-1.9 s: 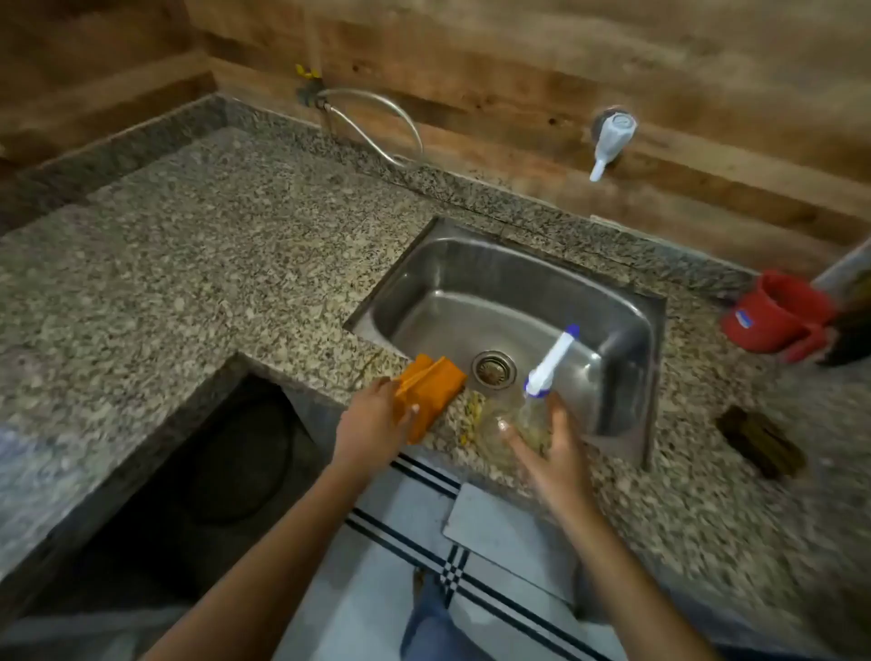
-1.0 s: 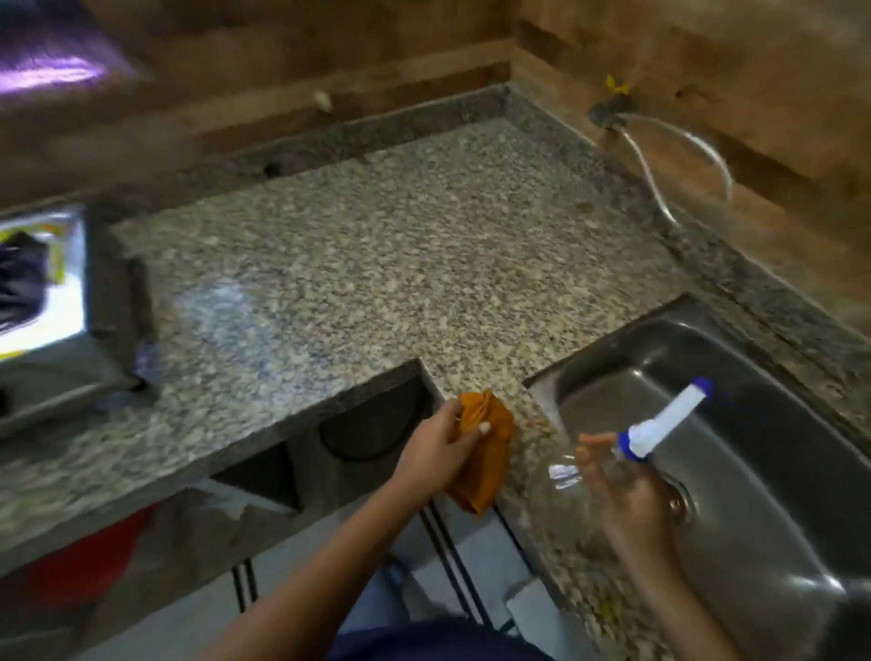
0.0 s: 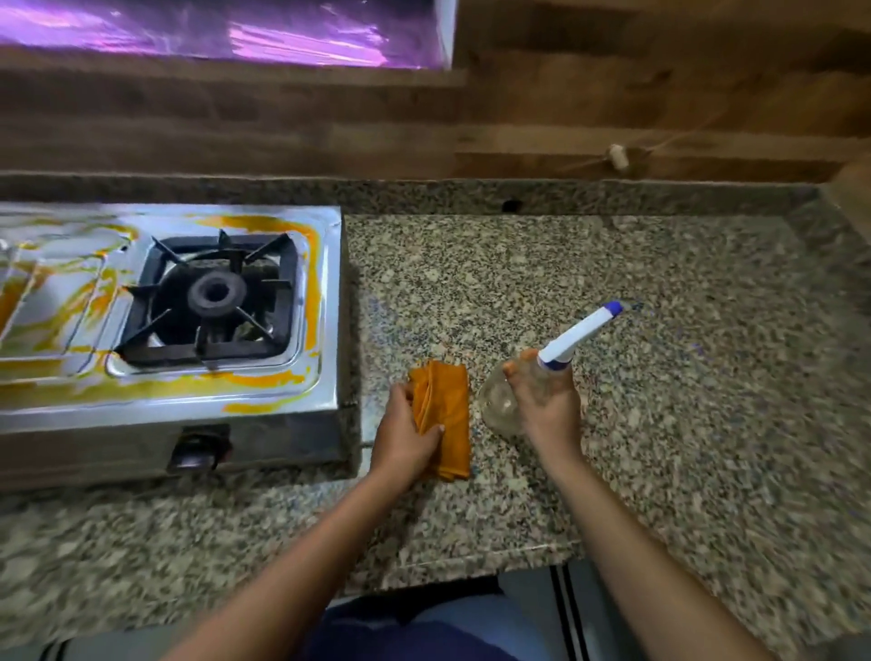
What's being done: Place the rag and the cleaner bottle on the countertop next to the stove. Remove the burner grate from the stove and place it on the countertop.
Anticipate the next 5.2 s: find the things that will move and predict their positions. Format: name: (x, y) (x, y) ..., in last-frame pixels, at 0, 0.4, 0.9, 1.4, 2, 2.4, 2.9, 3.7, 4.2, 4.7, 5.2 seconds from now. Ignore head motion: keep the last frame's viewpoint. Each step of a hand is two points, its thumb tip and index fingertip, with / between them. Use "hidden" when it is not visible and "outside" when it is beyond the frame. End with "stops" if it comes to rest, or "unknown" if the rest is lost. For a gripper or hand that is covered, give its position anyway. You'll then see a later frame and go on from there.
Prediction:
orange rag: (442, 417) (441, 417) (421, 419) stops
black square burner grate: (212, 298) (212, 298) (212, 298) (229, 293) (202, 272) (129, 268) (77, 272) outside outside outside outside
left hand: (445, 423)/(418, 394) (436, 447)/(412, 400) (196, 438)/(202, 404) (66, 484)/(62, 426) outside outside outside outside outside outside outside
right hand: (509, 373)/(529, 361) (508, 405)/(558, 373) (374, 404)/(377, 398) (250, 323)/(266, 310) (232, 298)/(234, 284) (149, 292)/(146, 278) (93, 281)/(83, 275) outside outside outside outside

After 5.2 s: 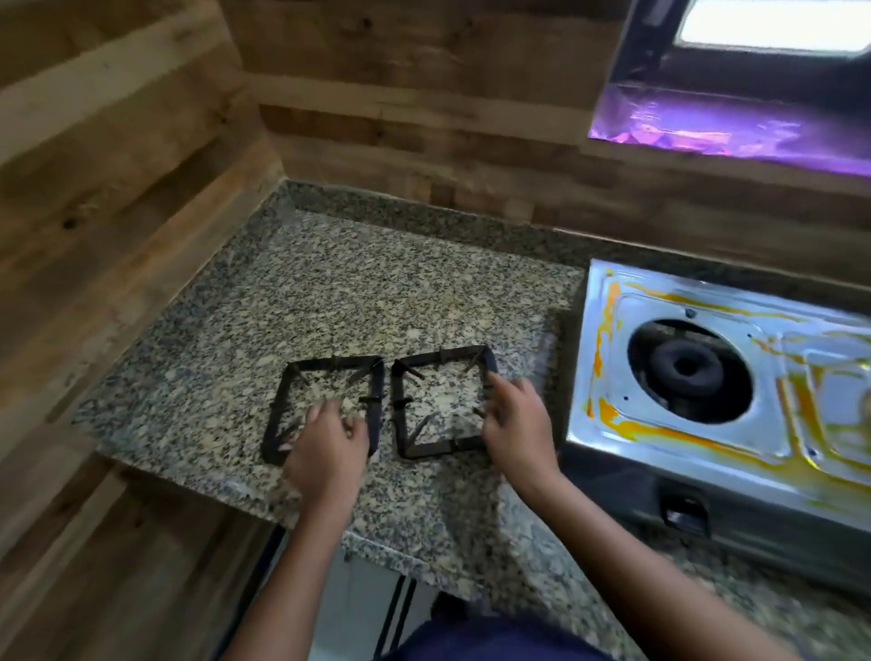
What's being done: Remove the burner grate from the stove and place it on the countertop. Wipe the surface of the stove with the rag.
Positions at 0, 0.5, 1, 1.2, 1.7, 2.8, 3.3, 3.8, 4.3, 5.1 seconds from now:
black square burner grate: (325, 409) (376, 414) stops
left hand: (359, 417)/(338, 405) outside outside outside outside outside outside outside outside outside
right hand: (491, 408)/(488, 371) outside outside outside outside outside outside outside outside outside

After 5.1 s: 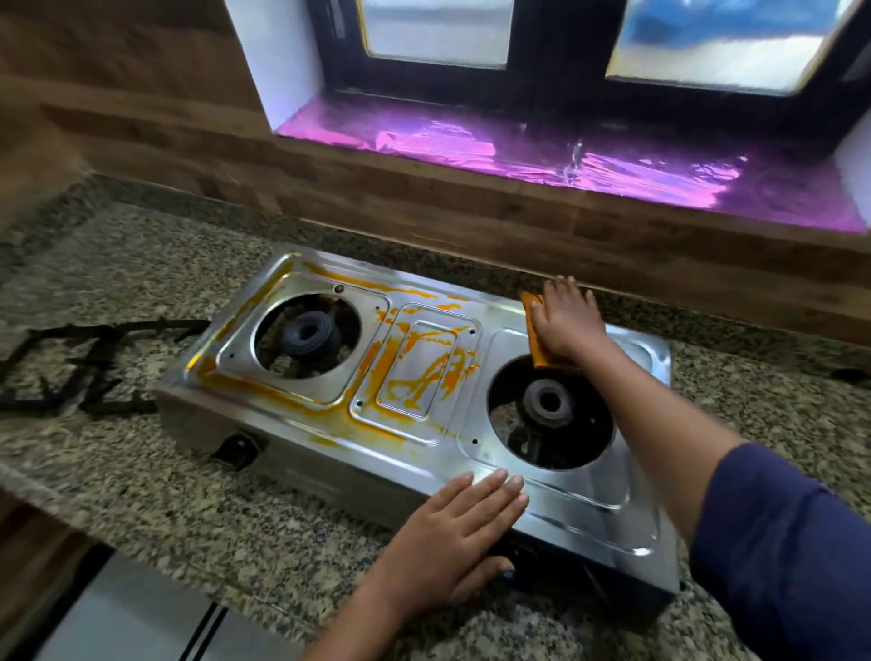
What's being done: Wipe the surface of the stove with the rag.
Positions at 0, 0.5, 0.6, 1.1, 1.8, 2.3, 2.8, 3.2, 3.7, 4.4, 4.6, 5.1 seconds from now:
orange rag: (539, 327) (416, 297) (385, 302) (395, 367) (357, 346) (282, 373) (393, 422) (262, 378) (226, 312) (239, 303) (282, 263) (391, 285)
left hand: (508, 553)/(518, 491) (325, 505)/(319, 451) (322, 507)/(320, 450) (288, 483)/(293, 425) (254, 486)/(273, 430) (234, 472)/(249, 411) (256, 464)/(282, 404) (200, 434)/(209, 384) (131, 411)/(157, 370) (145, 371)/(161, 336) (200, 340)/(206, 306) (213, 345)/(211, 306)
right hand: (537, 300)/(553, 280) (405, 301)/(424, 268) (377, 303)/(388, 270) (395, 385)/(396, 347) (354, 360)/(359, 324) (262, 395)/(291, 356) (377, 442)/(403, 400) (242, 402)/(273, 361) (208, 310)/(245, 284) (227, 298)/(258, 270) (267, 256)/(292, 233) (389, 263)/(413, 254)

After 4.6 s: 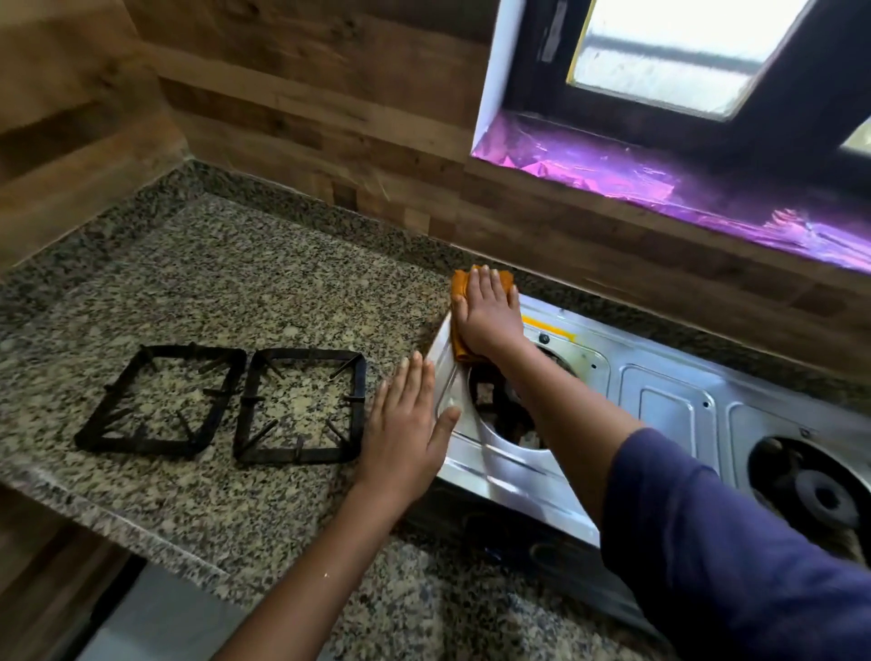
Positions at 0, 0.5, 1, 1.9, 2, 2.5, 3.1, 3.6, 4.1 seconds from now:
orange rag: (468, 303) (581, 337) (444, 293) (608, 366) (604, 367) (588, 387) (386, 388) (444, 429) (502, 280)
left hand: (452, 405)/(425, 355) (461, 410)/(430, 356) (470, 417)/(435, 355) (465, 418)/(429, 358) (466, 420)/(428, 359) (468, 417)/(433, 365) (336, 350)/(392, 342) (417, 381)/(422, 354) (450, 396)/(430, 354)
right hand: (460, 295)/(478, 269) (592, 315)/(605, 305) (427, 290)/(437, 263) (629, 369)/(626, 342) (610, 381)/(618, 348) (591, 411)/(591, 373) (389, 422)/(404, 360) (455, 457)/(449, 405) (506, 287)/(522, 265)

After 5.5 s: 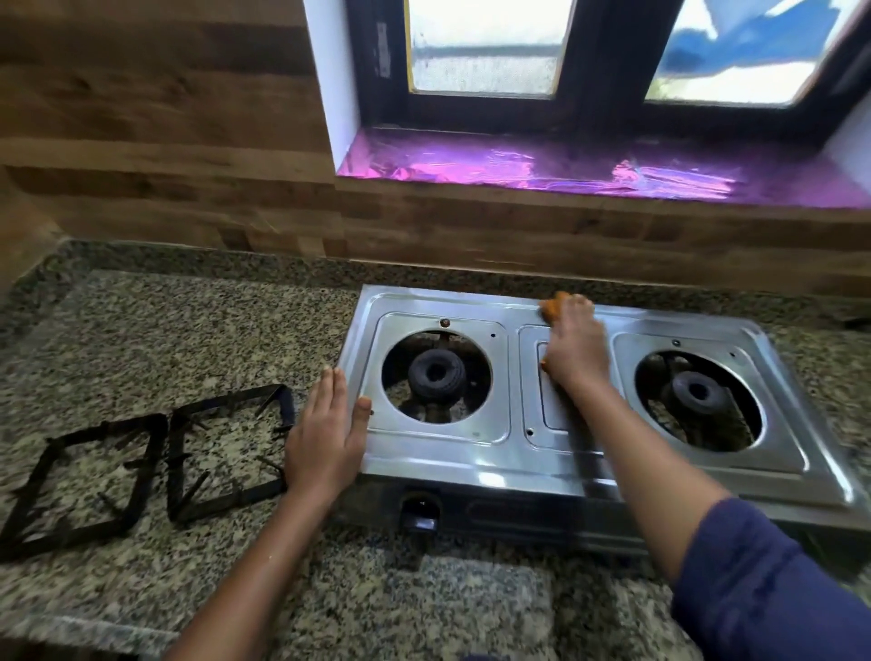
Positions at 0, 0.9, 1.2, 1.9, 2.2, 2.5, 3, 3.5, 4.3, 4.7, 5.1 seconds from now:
orange rag: (554, 313) (337, 418) (571, 424) (715, 445) (750, 371) (661, 306) (539, 312) (599, 309) (356, 295) (322, 411) (344, 343)
left hand: (365, 397)/(337, 366) (297, 355)/(339, 350) (513, 397)/(507, 375) (632, 441)/(595, 394) (631, 438)/(592, 397) (623, 432)/(593, 395) (617, 435)/(591, 397) (539, 404)/(504, 373) (302, 393)/(325, 385) (248, 385)/(322, 384) (255, 385)/(327, 382)
right hand: (560, 329)/(569, 300) (352, 446)/(345, 395) (580, 458)/(572, 417) (726, 465)/(731, 419) (759, 383)/(769, 352) (667, 314)/(669, 287) (550, 329)/(536, 294) (602, 324)/(607, 293) (361, 306)/(362, 276) (338, 440)/(329, 396) (350, 363)/(360, 321)

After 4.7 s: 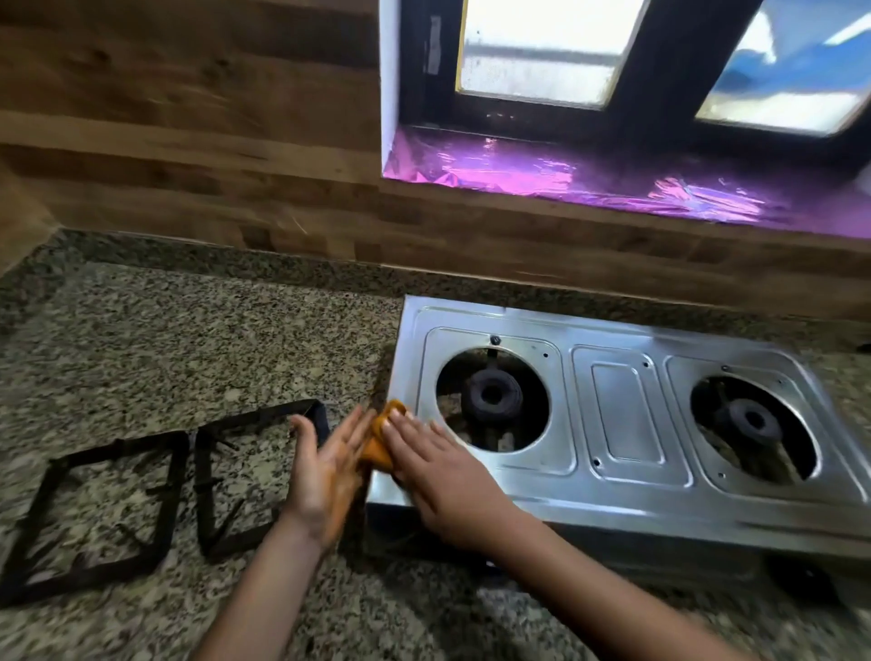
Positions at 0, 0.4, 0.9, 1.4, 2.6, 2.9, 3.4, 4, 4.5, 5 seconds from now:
orange rag: (382, 439) (396, 362) (523, 468) (433, 453) (462, 505) (357, 486) (539, 429) (417, 352) (551, 384) (437, 430)
left hand: (306, 412)/(373, 406) (314, 412)/(380, 404) (407, 419)/(391, 398) (418, 434)/(390, 395) (346, 415)/(390, 406) (310, 407)/(388, 412) (421, 427)/(399, 384) (423, 430)/(398, 386) (427, 435)/(398, 387) (432, 436)/(401, 388)
right hand: (403, 472)/(388, 421) (404, 383)/(411, 338) (537, 504)/(528, 458) (442, 490)/(442, 437) (498, 539)/(464, 494) (394, 524)/(360, 468) (562, 448)/(537, 420) (440, 366)/(425, 352) (559, 396)/(555, 393) (455, 452)/(444, 427)

